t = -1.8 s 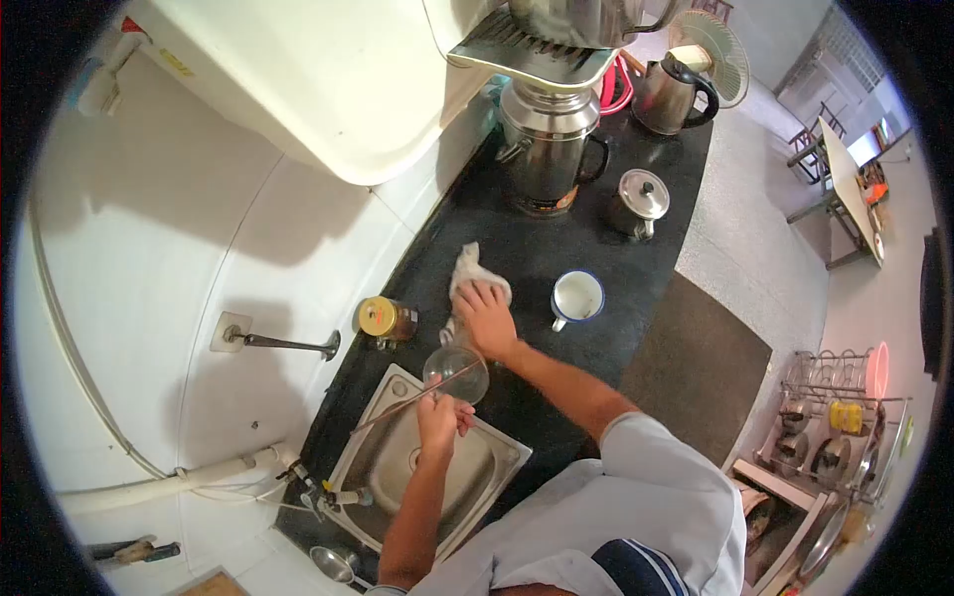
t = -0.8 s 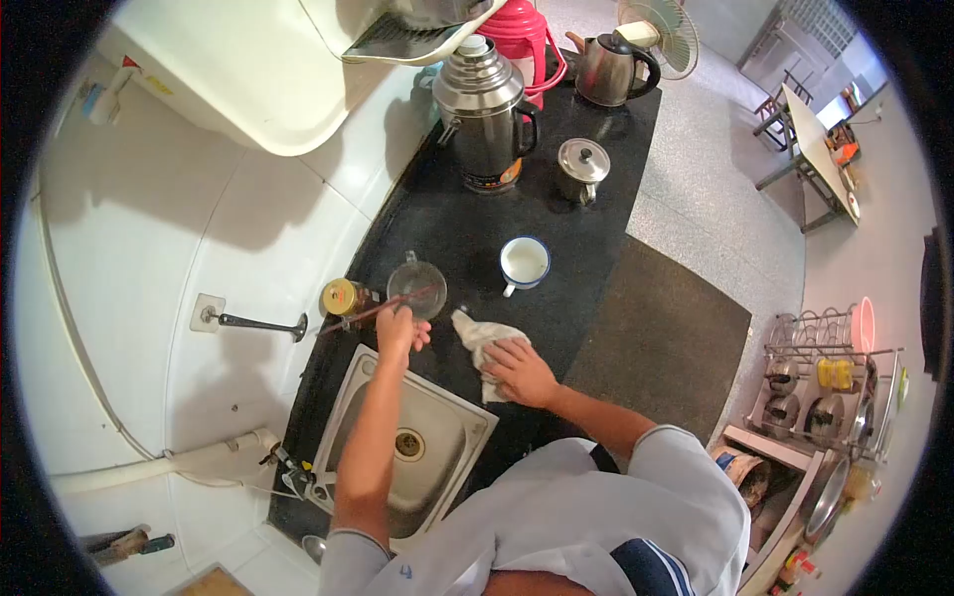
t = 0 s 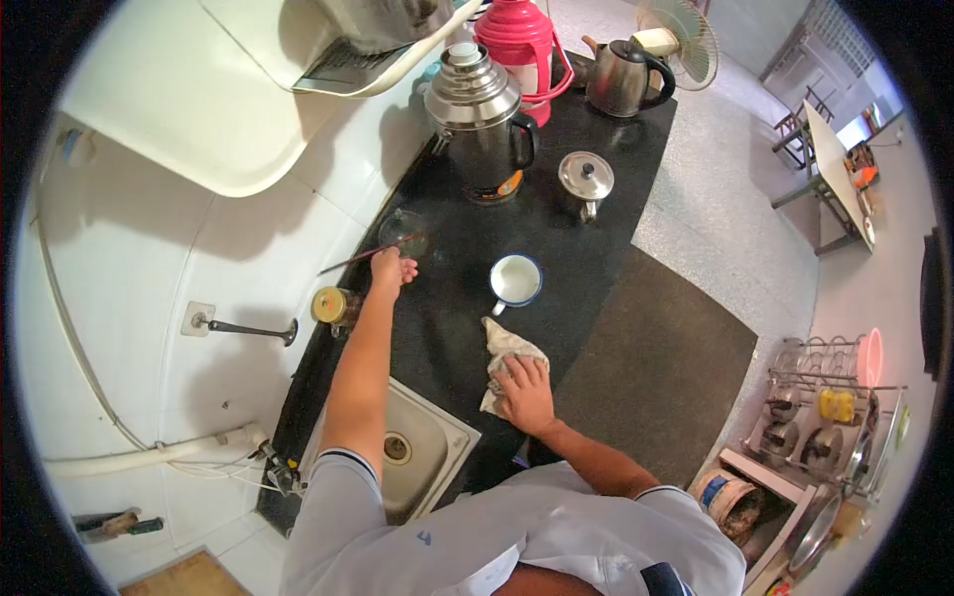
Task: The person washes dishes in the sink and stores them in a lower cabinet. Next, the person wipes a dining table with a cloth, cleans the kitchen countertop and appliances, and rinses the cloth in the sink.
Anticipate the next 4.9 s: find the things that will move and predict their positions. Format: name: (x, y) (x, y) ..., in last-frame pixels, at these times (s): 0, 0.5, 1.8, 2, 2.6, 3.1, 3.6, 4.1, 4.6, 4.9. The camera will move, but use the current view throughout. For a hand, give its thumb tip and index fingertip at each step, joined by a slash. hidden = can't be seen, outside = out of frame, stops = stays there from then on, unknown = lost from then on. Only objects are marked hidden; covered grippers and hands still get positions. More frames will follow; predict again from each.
off-white cloth: (510, 356) (504, 367) (566, 285) (520, 335) (607, 244) (673, 285) (647, 234) (621, 181) (556, 212) (566, 145)
white enamel mug: (516, 280) (515, 280) (438, 296) stops
lidded steel mug: (584, 182) (584, 182) (584, 182) (584, 182) (584, 182) (586, 178) (561, 241) (540, 264) (544, 255) (551, 245)
left hand: (395, 247)/(402, 252) (505, 317)/(490, 307) (431, 325)/(422, 326) (437, 334)/(426, 332) (553, 303)/(551, 296) (589, 208)/(594, 220) (537, 279)/(544, 297) (509, 312)/(517, 320) stops
right hand: (507, 398)/(500, 373) (500, 400)/(488, 376) (550, 318)/(559, 293) (515, 379)/(509, 356) (619, 277)/(609, 260) (682, 283)/(675, 272) (657, 257)/(652, 236) (624, 209)/(615, 185) (569, 252)/(554, 238) (577, 170)/(562, 154)

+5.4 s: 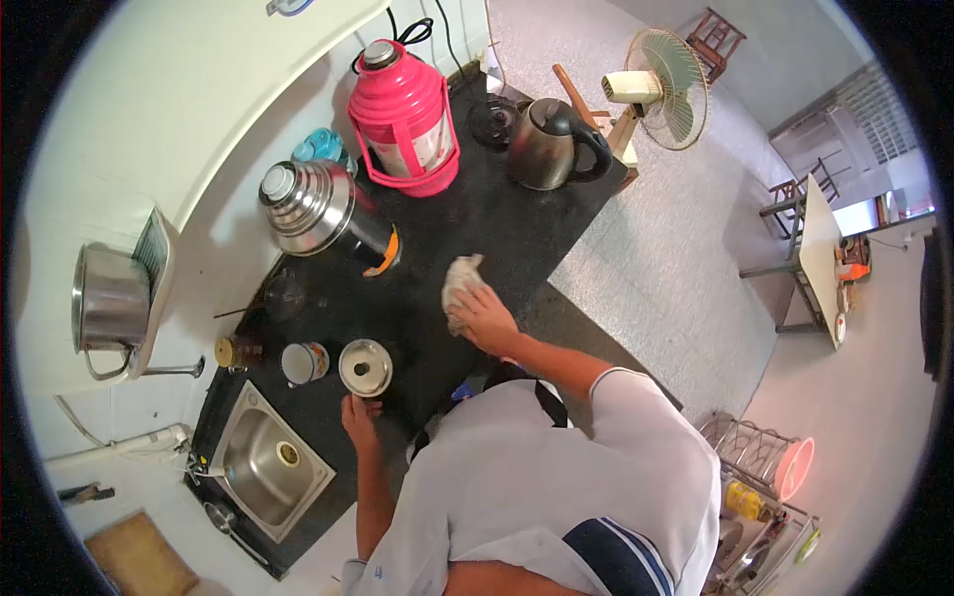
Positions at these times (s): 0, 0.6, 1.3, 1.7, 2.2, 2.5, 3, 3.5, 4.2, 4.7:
off-white cloth: (461, 286) (556, 211) (483, 302) (488, 300) (501, 288) (523, 273) (418, 304) (411, 284) (337, 232) (375, 283)
steel thermos: (328, 216) (328, 216) (328, 216) (328, 217) (362, 237) (418, 272) (369, 457) (349, 553) (340, 552) (306, 543)
left hand: (354, 394)/(364, 393) (401, 435)/(408, 433) (406, 298)/(384, 284) (358, 231)/(362, 237) (348, 278)/(369, 292) (381, 330)/(393, 352) (350, 526)/(343, 514) outside outside outside/(301, 592)
right hand: (468, 323)/(457, 301) (562, 234)/(564, 211) (490, 311)/(481, 295) (494, 310)/(486, 298) (514, 293)/(504, 280) (534, 271)/(525, 257) (434, 319)/(418, 310) (424, 302)/(412, 289) (346, 249)/(335, 234) (385, 313)/(374, 296)

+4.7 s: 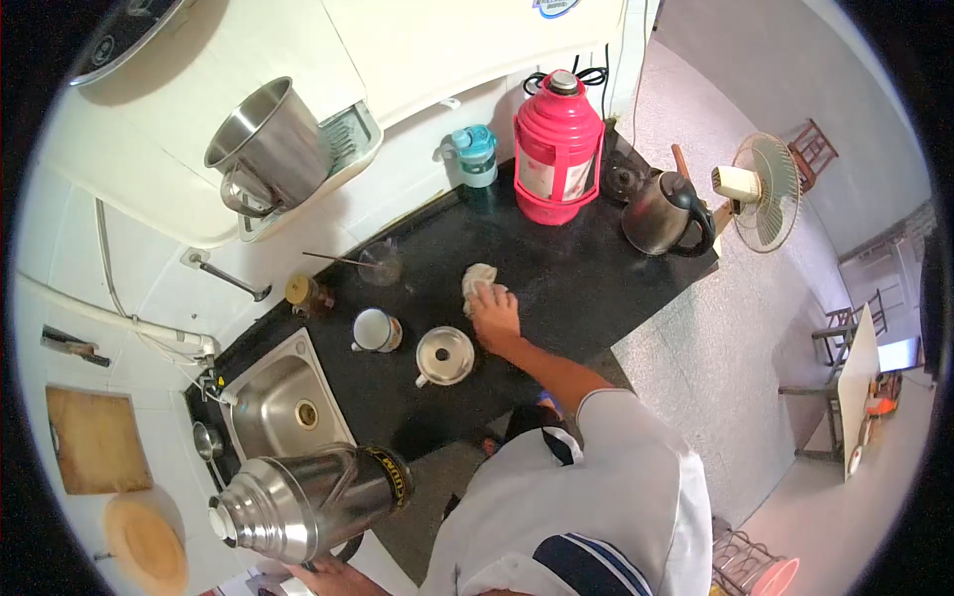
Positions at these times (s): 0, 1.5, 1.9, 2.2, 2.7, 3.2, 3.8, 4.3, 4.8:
off-white cloth: (479, 283) (499, 259) (550, 330) (573, 331) stops
steel thermos: (310, 499) (272, 476) (317, 424) (400, 325) (484, 248) (439, 229) (417, 213) (412, 202) (412, 202)
left hand: (285, 562)/(280, 546) (241, 557)/(236, 537) (271, 511)/(254, 493) (306, 401)/(300, 369) (409, 249)/(420, 272) (383, 235)/(394, 247) (356, 217)/(364, 223) (369, 263)/(371, 260) (496, 147)/(464, 112)
right hand: (477, 314)/(472, 294) (506, 287)/(500, 269) (573, 360)/(557, 346) (583, 362)/(576, 348) stops

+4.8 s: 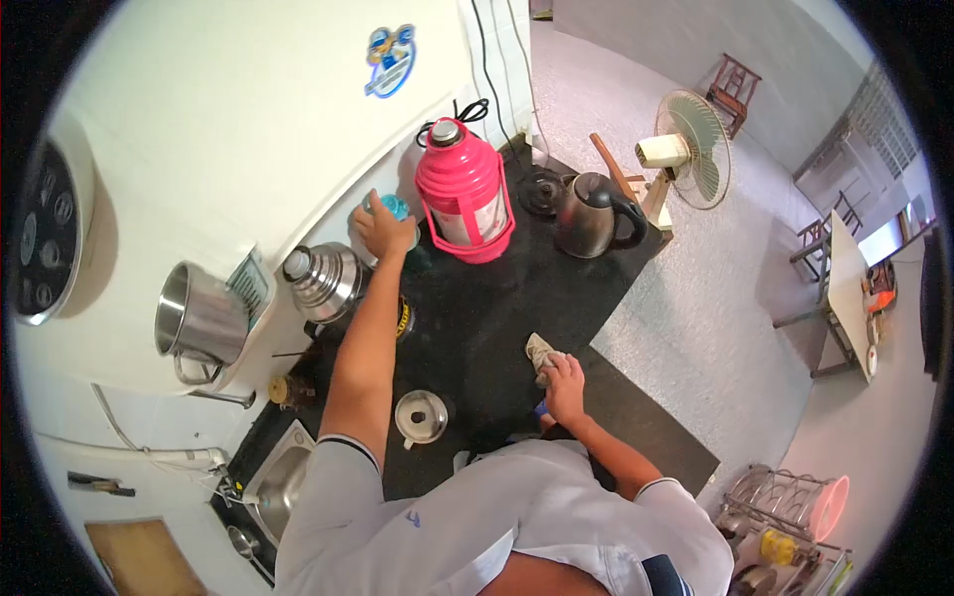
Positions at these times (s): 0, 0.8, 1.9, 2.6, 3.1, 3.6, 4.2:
off-white cloth: (538, 355) (540, 353) (423, 242) (533, 297) (551, 324) (447, 296) (548, 313)
teal water bottle: (395, 218) (424, 277) (427, 357) (429, 352) (423, 353) (412, 352) (412, 352)
left hand: (406, 212)/(366, 190) (428, 269)/(402, 240) (432, 360)/(404, 332) (435, 362)/(407, 310) (436, 366)/(413, 338) (504, 380)/(506, 373) (480, 218)/(467, 217)
right hand: (552, 384)/(545, 368) (553, 384)/(545, 368) (424, 256)/(427, 241) (528, 329)/(525, 310) (561, 358)/(549, 343) (465, 327)/(451, 318) (566, 338)/(560, 335)

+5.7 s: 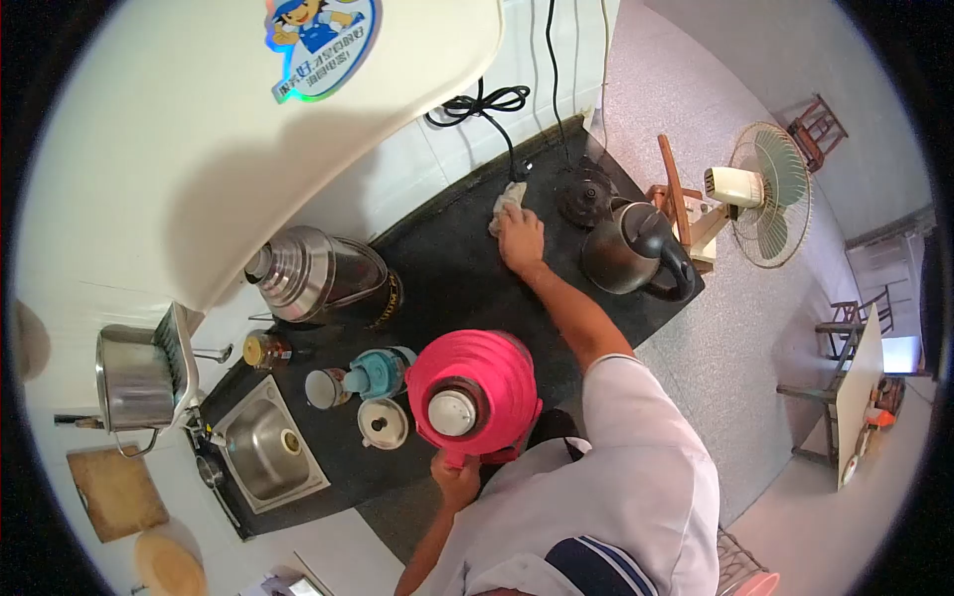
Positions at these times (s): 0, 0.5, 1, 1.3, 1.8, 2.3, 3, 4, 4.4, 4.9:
off-white cloth: (507, 206) (426, 229) (524, 212) (505, 268) (549, 267) (476, 258) (578, 309) (576, 311) stops
teal water bottle: (379, 372) (379, 372) (379, 372) (379, 372) (379, 372) (379, 372) (379, 372) (379, 372) (379, 372) (401, 343)
pink thermos: (473, 393) (474, 393) (474, 393) (474, 393) (471, 392) (462, 387) (455, 256) (455, 188) stops
left hand: (472, 448)/(472, 449) (477, 447)/(473, 441) (478, 450)/(473, 448) (475, 446)/(474, 445) (471, 446)/(470, 447) (471, 442)/(468, 438) (466, 294)/(473, 300) (506, 371)/(474, 352) (446, 398)/(400, 400) (440, 343)/(398, 339)
right hand: (502, 230)/(502, 216) (445, 250)/(435, 243) (521, 240)/(520, 226) (512, 298)/(504, 285) (547, 300)/(544, 281) (491, 295)/(477, 288) (582, 345)/(574, 330) (580, 345)/(573, 328) (575, 354)/(569, 335) (576, 354)/(570, 336)

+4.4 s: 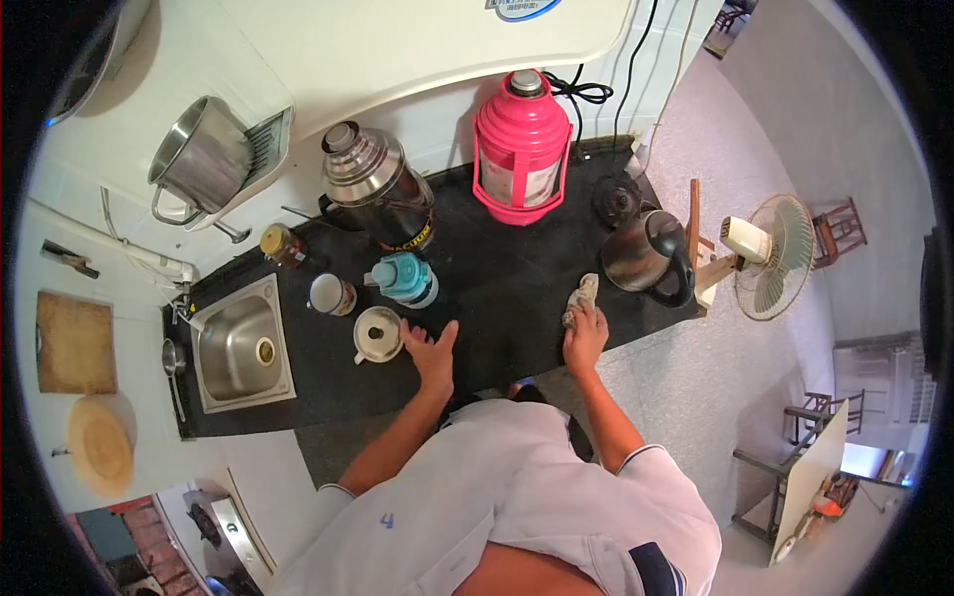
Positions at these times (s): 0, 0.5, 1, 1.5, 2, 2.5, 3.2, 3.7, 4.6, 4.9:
off-white cloth: (581, 298) (585, 296) (585, 296) (584, 296) (583, 296) (586, 299) (677, 350) (685, 361) (672, 270) (626, 285)
teal water bottle: (404, 279) (433, 257) (449, 193) (448, 172) (446, 156) (448, 156) (449, 143) stops
steel electric kettle: (644, 252) (644, 252) (644, 252) (644, 252) (644, 252) (644, 252) (644, 252) (634, 260) (499, 291) (496, 278)
left hand: (453, 326)/(405, 320) (461, 277)/(421, 265) (474, 218)/(435, 209) (473, 196)/(435, 195) (470, 186)/(431, 180) (465, 202)/(450, 202) (688, 314)/(672, 295) (639, 297)/(629, 299) (481, 335)/(473, 338) (481, 324)/(470, 326)
right hand: (574, 330)/(574, 310) (575, 329)/(576, 309) (577, 329)/(577, 310) (575, 330)/(576, 311) (574, 330)/(574, 312) (571, 333)/(574, 314) (671, 357)/(674, 345) (684, 363)/(688, 350) (656, 282)/(657, 268) (607, 308)/(603, 295)

